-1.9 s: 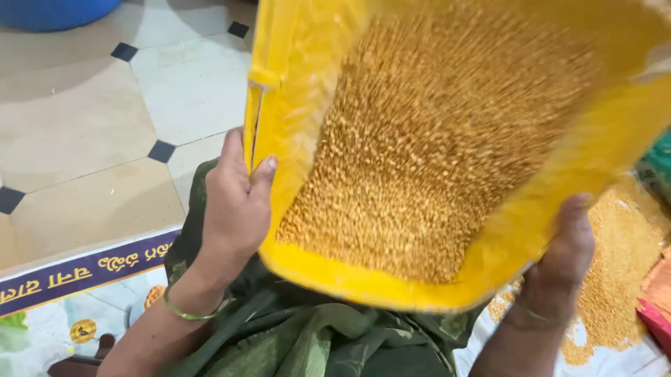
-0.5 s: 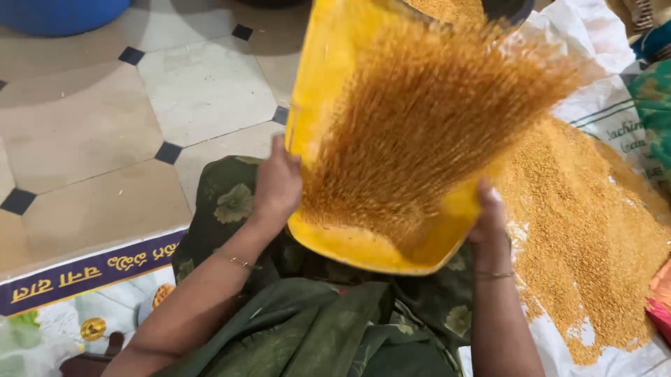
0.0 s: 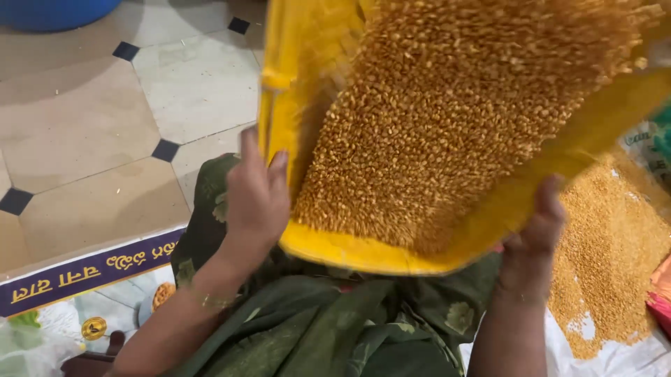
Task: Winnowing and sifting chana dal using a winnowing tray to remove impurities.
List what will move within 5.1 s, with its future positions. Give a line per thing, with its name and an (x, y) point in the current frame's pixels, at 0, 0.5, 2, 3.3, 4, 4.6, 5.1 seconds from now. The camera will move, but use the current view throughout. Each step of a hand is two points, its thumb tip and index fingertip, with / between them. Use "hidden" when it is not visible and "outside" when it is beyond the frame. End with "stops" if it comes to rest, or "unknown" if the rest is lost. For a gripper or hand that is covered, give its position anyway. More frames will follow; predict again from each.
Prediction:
yellow winnowing tray: (435, 115) (421, 167) (426, 115) (366, 192) stops
left hand: (283, 155)/(267, 130) (281, 171)/(280, 155) (301, 134)/(291, 113) (287, 196)/(278, 189) stops
right hand: (551, 177)/(514, 169) (528, 204)/(503, 195) (515, 167)/(489, 157) (323, 232)/(324, 193) (419, 230)/(411, 222) (415, 197)/(401, 181) (344, 222)/(360, 188)

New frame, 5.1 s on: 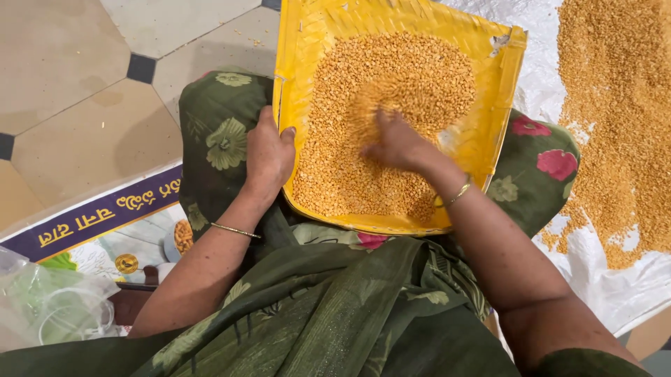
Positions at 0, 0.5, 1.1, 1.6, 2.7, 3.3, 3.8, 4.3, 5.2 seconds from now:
right hand: (362, 151)/(380, 107) (453, 141)/(434, 128) (320, 128)/(336, 77) (383, 204)/(361, 193) (388, 59)/(390, 55) (411, 131)/(406, 129) (404, 154)/(396, 149) (410, 34)/(432, 13) (393, 203)/(374, 194)

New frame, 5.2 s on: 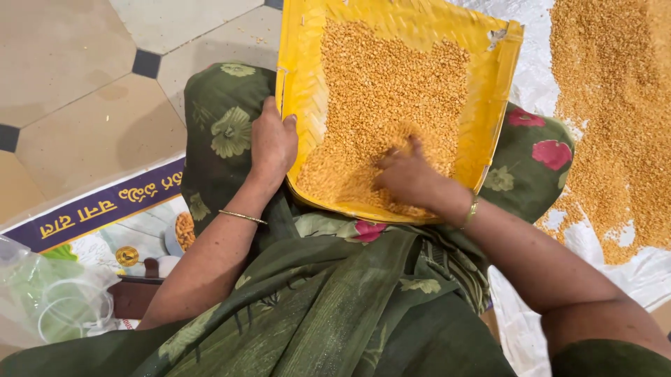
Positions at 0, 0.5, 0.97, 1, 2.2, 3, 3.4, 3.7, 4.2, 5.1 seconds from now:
yellow winnowing tray: (392, 105) (396, 105) (391, 109) (391, 111) outside (395, 106) outside (392, 120) (412, 65) (437, 62)
left hand: (292, 116)/(281, 108) (294, 117)/(284, 109) (289, 115)/(281, 104) (289, 115)/(280, 105) (281, 17)/outside (287, 101)/(278, 88) (273, 44)/(254, 17) (288, 113)/(281, 100) (294, 83)/(277, 67) (263, 104)/(248, 79)
right hand: (393, 193)/(374, 185) (488, 99)/(517, 74) (505, 111)/(488, 104) (499, 113)/(479, 107) (643, 44)/(587, 34) (508, 102)/(481, 99) outside/(619, 38) (508, 116)/(481, 111) (514, 93)/(493, 88) (576, 104)/(548, 100)

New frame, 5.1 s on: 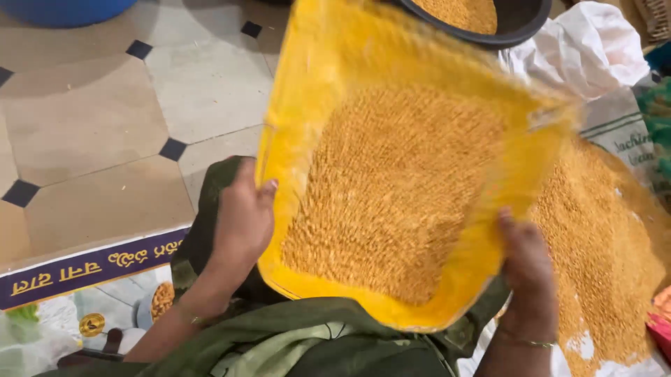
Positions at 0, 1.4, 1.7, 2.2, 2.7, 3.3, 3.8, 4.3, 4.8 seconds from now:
yellow winnowing tray: (404, 168) (418, 131) (373, 203) (373, 203) (387, 164) (430, 110) (365, 204) (365, 198) (368, 198)
left hand: (273, 181)/(264, 162) (292, 163)/(282, 143) (278, 193)/(274, 185) (284, 195)/(277, 186) (289, 171)/(283, 157) (298, 131)/(287, 108) (288, 200)/(278, 191) stops
right hand: (507, 208)/(490, 205) (508, 185)/(481, 177) (463, 210)/(450, 210) (461, 216)/(443, 210) (474, 206)/(457, 197) (526, 176)/(497, 164) (440, 228)/(438, 234) (362, 189)/(376, 168) (370, 273)/(349, 266)

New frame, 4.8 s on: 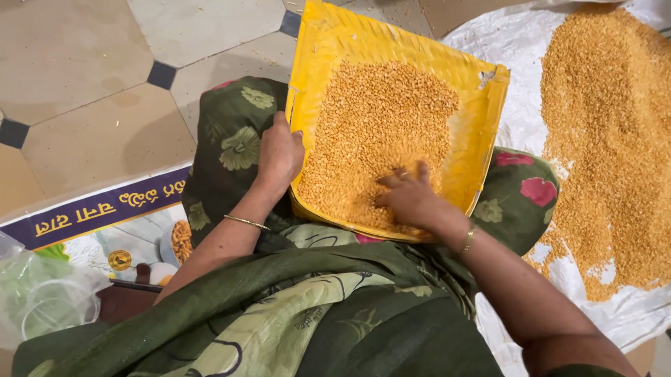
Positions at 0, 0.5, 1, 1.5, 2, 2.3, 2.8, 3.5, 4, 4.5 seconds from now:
yellow winnowing tray: (392, 128) (392, 128) (392, 123) outside outside outside (622, 158) (590, 134) (592, 122) (604, 132)
left hand: (298, 133)/(287, 125) (297, 131)/(287, 122) (296, 119)/(289, 107) outside outside (538, 69)/(518, 13) (602, 128)/(560, 109) (569, 107)/(560, 76) (569, 104)/(556, 80) (580, 110)/(562, 84)
right hand: (392, 211)/(369, 203) (436, 224)/(425, 209) (439, 229)/(439, 223) outside outside (585, 93)/(628, 68) (574, 164)/(587, 167) (612, 240)/(619, 260) (600, 205)/(615, 206) unknown

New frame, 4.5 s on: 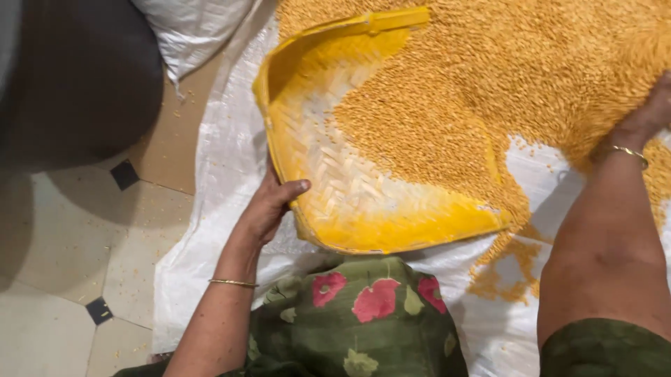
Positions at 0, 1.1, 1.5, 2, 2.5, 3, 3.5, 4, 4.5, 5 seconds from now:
yellow winnowing tray: (377, 141) (412, 161) (459, 242) (321, 309) outside outside outside outside outside outside
left hand: (308, 185)/(289, 138) (326, 232)/(306, 178) (344, 341)/(308, 275) outside outside outside outside outside outside outside

